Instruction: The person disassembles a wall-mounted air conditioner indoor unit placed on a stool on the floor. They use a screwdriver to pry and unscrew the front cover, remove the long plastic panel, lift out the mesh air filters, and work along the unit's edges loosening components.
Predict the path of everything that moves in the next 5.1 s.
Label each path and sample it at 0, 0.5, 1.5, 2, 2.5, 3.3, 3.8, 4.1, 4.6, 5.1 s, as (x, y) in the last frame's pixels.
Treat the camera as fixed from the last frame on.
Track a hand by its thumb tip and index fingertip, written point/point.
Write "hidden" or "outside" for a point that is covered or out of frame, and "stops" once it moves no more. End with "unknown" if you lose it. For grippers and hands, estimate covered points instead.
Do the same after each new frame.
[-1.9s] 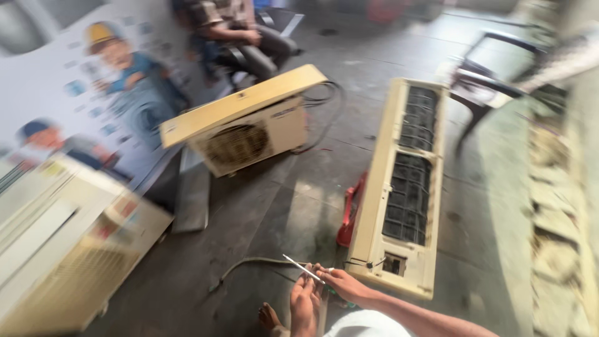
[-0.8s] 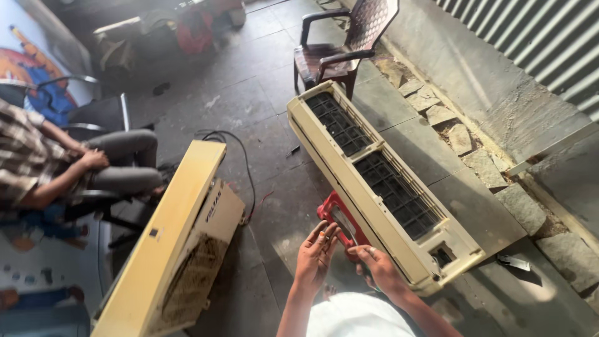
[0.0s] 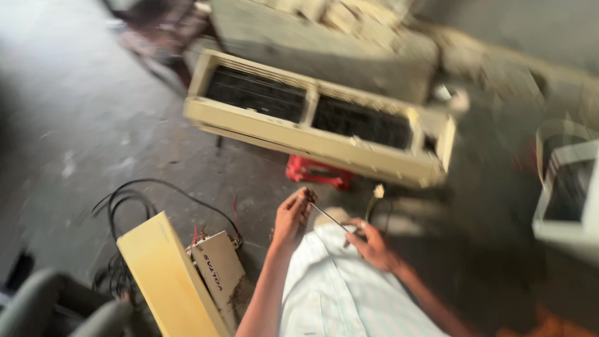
green-handled screwdriver: (344, 228) (348, 212) (347, 162) (333, 171) (329, 181) (346, 205) (368, 224) (386, 237) stops
long cream air-outlet louver flap: (304, 149) (304, 149) (304, 149) (304, 149) (304, 149) (304, 149) (313, 156) (311, 157) (312, 160) (314, 161)
left hand: (301, 195)/(309, 190) (307, 171)/(320, 170) (316, 133)/(324, 134) (306, 134)/(315, 136) (303, 141)/(311, 143) (334, 153)/(341, 161) (320, 139)/(320, 151) (319, 134)/(318, 150) (313, 143)/(315, 155) (312, 152)/(309, 156)
right hand: (348, 235)/(344, 226) (353, 224)/(349, 216) (354, 169)/(357, 159) (333, 185)/(341, 176) (328, 194)/(338, 195) (349, 212)/(342, 219) (369, 233)/(367, 240) (392, 246)/(387, 253) stops

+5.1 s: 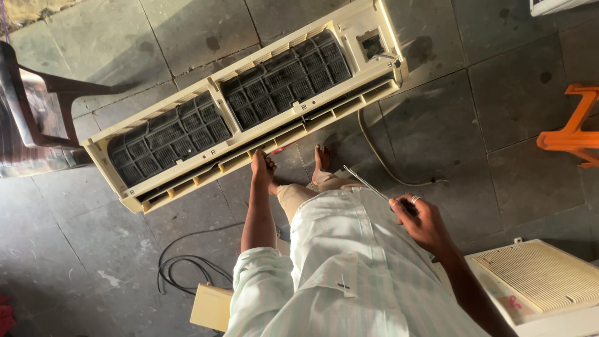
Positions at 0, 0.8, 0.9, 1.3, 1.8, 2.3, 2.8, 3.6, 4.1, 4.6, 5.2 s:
green-handled screwdriver: (384, 196) (376, 189) (373, 190) (343, 190) (259, 160) (248, 160) (250, 157) (247, 158) (250, 155) (251, 153) (254, 151)
long cream air-outlet louver flap: (273, 144) (276, 145) (275, 145) (273, 144) (269, 142) (264, 143) (271, 141) (270, 140) (266, 141) (258, 145) (257, 146)
left hand: (263, 144)/(264, 151) (254, 154)/(262, 156) (253, 155)/(261, 154) (253, 151)/(257, 154) (245, 149)/(251, 150) (241, 144)/(244, 141) (242, 153)/(243, 153) (243, 149)/(242, 150) (242, 150)/(240, 149) (238, 148)/(238, 150) (235, 147)/(236, 147)
right hand: (392, 203)/(396, 210) (386, 196)/(389, 200) (383, 197)/(386, 200) (350, 198)/(353, 192) (257, 159)/(260, 152) (249, 158)/(249, 155) (244, 155)/(249, 149) (246, 156)/(246, 153) (258, 159)/(260, 158) (255, 155)/(259, 154) (258, 153)/(261, 147)

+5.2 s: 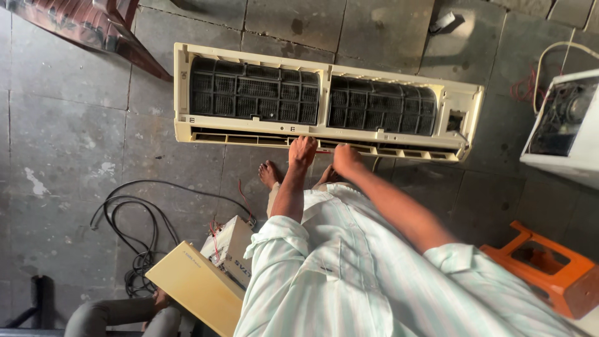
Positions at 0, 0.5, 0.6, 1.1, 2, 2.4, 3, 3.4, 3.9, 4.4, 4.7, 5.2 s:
green-handled screwdriver: (330, 151) (325, 150) (324, 149) (323, 150) (341, 169) (359, 167) (366, 201) (397, 200) (351, 235) (315, 263) (327, 269) (342, 273)
long yellowed Voltas front panel: (208, 294) (208, 294) (208, 294) (208, 294) (208, 294) (208, 294) (208, 294) (208, 294) (208, 294) (208, 294) outside (246, 336)
left hand: (314, 138)/(313, 138) (314, 140)/(313, 141) (314, 140)/(313, 141) (314, 141)/(313, 141) (300, 140)/(303, 132) (317, 155)/(314, 137) (349, 164)/(358, 170) (402, 211)/(402, 206) (370, 225)/(375, 229) (279, 269)/(271, 259) (261, 300)/(226, 327) (269, 303)/(230, 315)
right hand: (334, 156)/(337, 151) (327, 159)/(328, 156) (328, 159)/(329, 154) (328, 156)/(329, 153) (340, 173)/(342, 176) (366, 176)/(359, 175) (387, 173)/(372, 179) (369, 183)/(365, 189) (360, 208)/(350, 216) (309, 257)/(308, 267) (320, 261)/(332, 277) (337, 264)/(347, 283)

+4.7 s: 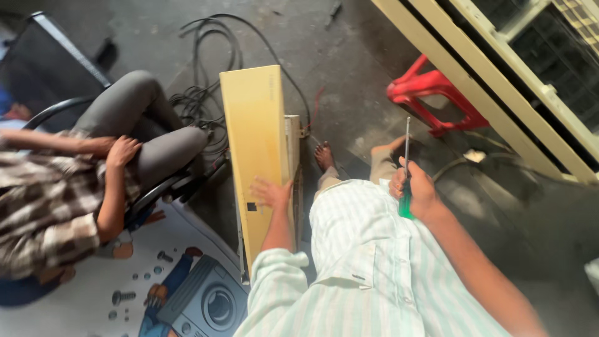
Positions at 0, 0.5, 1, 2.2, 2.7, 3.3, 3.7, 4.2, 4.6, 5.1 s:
green-handled screwdriver: (406, 170) (420, 184) (414, 168) (478, 154) outside outside (582, 142) (573, 132) (568, 131) (569, 126)
long yellowed Voltas front panel: (263, 199) (261, 192) (247, 201) (437, 144) (542, 157) outside (581, 33) (579, 18) (580, 12) (582, 10)
left hand: (293, 177)/(248, 173) (295, 186)/(258, 168) (256, 196)/(241, 179) (404, 139)/(421, 133) (517, 164)/(515, 168) outside outside outside outside outside
right hand: (403, 159)/(406, 181) (420, 173)/(419, 196) (414, 154)/(414, 176) (464, 162)/(478, 138) (579, 183)/outside outside (578, 139)/(579, 157) (564, 128)/(566, 148) (558, 122)/(560, 145) (558, 117)/(560, 139)

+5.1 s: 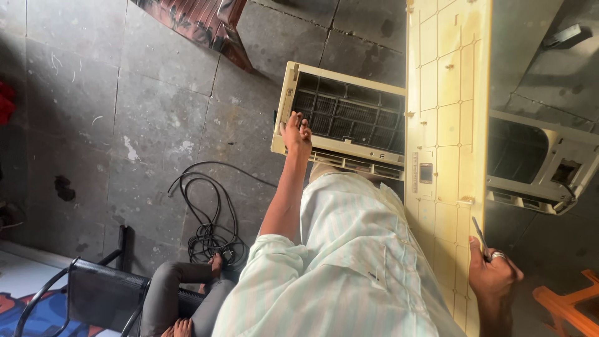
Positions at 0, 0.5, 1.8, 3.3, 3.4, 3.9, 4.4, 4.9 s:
green-handled screwdriver: (485, 245) (484, 242) (475, 237) (523, 245) (579, 244) outside outside outside
long yellowed Voltas front panel: (446, 171) (446, 168) (442, 168) (462, 190) (464, 182) (520, 157) outside outside
left hand: (291, 114)/(282, 116) (310, 69)/(299, 64) (284, 116)/(271, 105) (397, 161)/(398, 159) (404, 156)/(405, 154) (445, 144)/(451, 140) (493, 122)/(520, 76) outside
right hand: (474, 241)/(483, 256) (473, 236)/(484, 252) (467, 233)/(478, 246) (530, 239)/(535, 234) (554, 229)/(554, 225) outside outside outside

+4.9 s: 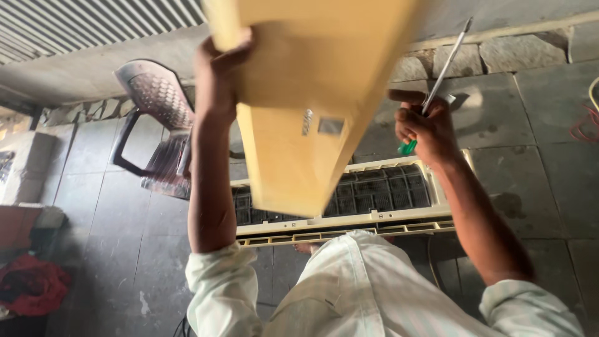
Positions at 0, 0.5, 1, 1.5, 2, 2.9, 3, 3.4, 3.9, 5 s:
green-handled screwdriver: (431, 96) (374, 212) (392, 202) (400, 195) (405, 187) (418, 186) (416, 188) (395, 194) (364, 183) (365, 183)
long yellowed Voltas front panel: (304, 103) (332, 163) (360, 151) (373, 141) (370, 135) (382, 132) (381, 135) (353, 158) (332, 170) (332, 172)
left hand: (249, 48)/(253, 38) (385, 117)/(363, 93) (418, 147)/(381, 109) (364, 105)/(319, 80) (483, 113)/(454, 56) (173, 192)/(159, 198) (189, 208)/(188, 211) (269, 190)/(274, 188) (256, 175)/(262, 176) (265, 174)/(272, 177)
right hand: (398, 119)/(396, 101) (385, 184)/(385, 189) (418, 175)/(418, 159) (427, 168)/(425, 160) (433, 163)/(429, 141) (451, 157)/(448, 148) (445, 161)/(442, 155) (403, 160)/(402, 166) (370, 158)/(370, 164) (368, 156)/(374, 166)

